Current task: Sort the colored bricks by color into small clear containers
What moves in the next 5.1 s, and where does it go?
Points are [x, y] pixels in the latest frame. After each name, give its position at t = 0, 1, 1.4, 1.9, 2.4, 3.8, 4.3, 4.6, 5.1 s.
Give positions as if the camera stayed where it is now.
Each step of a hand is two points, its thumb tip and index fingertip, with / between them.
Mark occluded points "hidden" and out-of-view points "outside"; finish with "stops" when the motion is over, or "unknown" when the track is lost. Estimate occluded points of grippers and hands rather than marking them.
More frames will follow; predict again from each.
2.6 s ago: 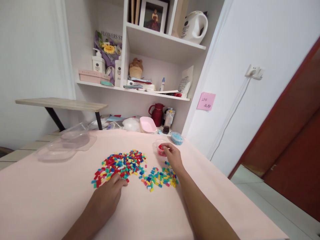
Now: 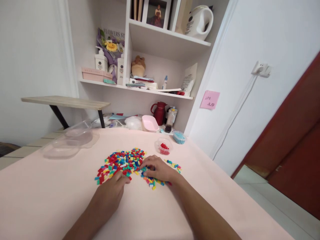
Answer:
right hand: [144, 175]/[140, 171] [151, 157]/[150, 158] [171, 146]/[169, 143] [148, 166]/[140, 166] [150, 164]/[145, 160] [159, 153]/[155, 153] [154, 160]/[150, 160] [172, 146]/[171, 142] [147, 169]/[145, 169]

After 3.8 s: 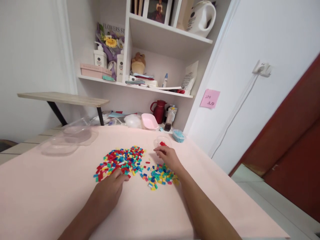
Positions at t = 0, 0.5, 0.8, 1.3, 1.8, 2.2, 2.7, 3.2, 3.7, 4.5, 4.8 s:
right hand: [158, 151]/[155, 151] [153, 158]/[150, 158] [172, 144]/[171, 140] [146, 166]/[144, 166] [152, 156]/[151, 159] [173, 141]/[171, 138] [136, 176]/[135, 169] [154, 164]/[149, 163] [161, 150]/[155, 150] [152, 164]/[146, 165] [148, 169]/[144, 166]

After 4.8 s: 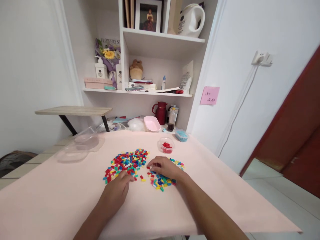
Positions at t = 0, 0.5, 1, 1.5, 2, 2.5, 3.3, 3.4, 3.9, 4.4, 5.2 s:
small red brick: [149, 167] [148, 168] [153, 159] hidden hidden hidden hidden hidden hidden hidden hidden
right hand: [153, 170]/[148, 168] [152, 168]/[147, 168] [157, 161]/[155, 161] [174, 145]/[172, 140] [153, 173]/[148, 170] [156, 166]/[151, 165] [156, 173]/[152, 171] [156, 173]/[153, 171] [156, 164]/[155, 165] [155, 171]/[151, 170] [166, 151]/[165, 152]

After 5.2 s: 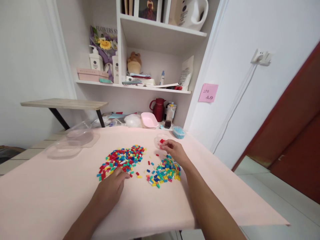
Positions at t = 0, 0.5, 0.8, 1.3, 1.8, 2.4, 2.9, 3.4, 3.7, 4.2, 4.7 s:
small red brick: [138, 173] [138, 173] [138, 173] [138, 173] [138, 174] [151, 151] hidden hidden hidden hidden hidden
small red brick: [157, 155] [156, 155] [165, 142] hidden hidden hidden hidden hidden hidden hidden hidden
right hand: [163, 148]/[162, 148] [158, 156]/[157, 156] [166, 142]/[164, 143] [163, 144]/[161, 144] [139, 174]/[136, 171] [152, 153]/[151, 153] [167, 142]/[164, 141] [151, 165]/[149, 163] stops

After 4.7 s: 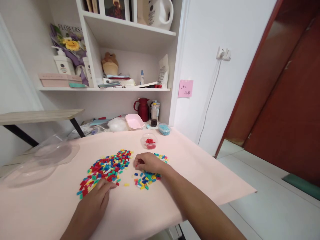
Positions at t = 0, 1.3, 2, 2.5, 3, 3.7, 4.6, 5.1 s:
small red brick: hidden [117, 186] [117, 186] [117, 186] [117, 186] [125, 182] hidden hidden
left hand: [108, 190]/[116, 188] [106, 193]/[117, 191] [105, 193]/[117, 191] [105, 194]/[117, 192] [101, 193]/[111, 193] [95, 191]/[106, 189] [103, 194]/[113, 196] [101, 194]/[113, 193]
right hand: [138, 169]/[136, 168] [137, 167]/[135, 167] [155, 138]/[153, 137] [138, 164]/[135, 163] [125, 191]/[127, 188] [126, 182]/[122, 185] [156, 136]/[155, 135] [134, 164]/[128, 162]

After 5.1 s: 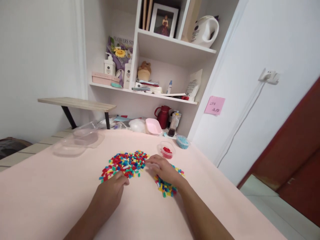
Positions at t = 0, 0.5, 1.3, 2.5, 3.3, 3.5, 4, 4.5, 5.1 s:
small red brick: hidden hidden hidden [144, 173] [156, 155] hidden hidden hidden hidden
left hand: [119, 184]/[128, 187] [119, 184]/[129, 185] [121, 185]/[129, 188] [122, 185]/[130, 187] [122, 185]/[130, 188] [122, 186]/[130, 189] [113, 176]/[121, 176] [119, 179]/[125, 182] [120, 183]/[127, 186]
right hand: [151, 167]/[146, 162] [148, 170]/[139, 166] [156, 167]/[152, 168] [145, 177]/[144, 173] [157, 157]/[154, 156] [170, 148]/[170, 143] [139, 183]/[133, 171] [151, 167]/[145, 166] [137, 189]/[133, 178]

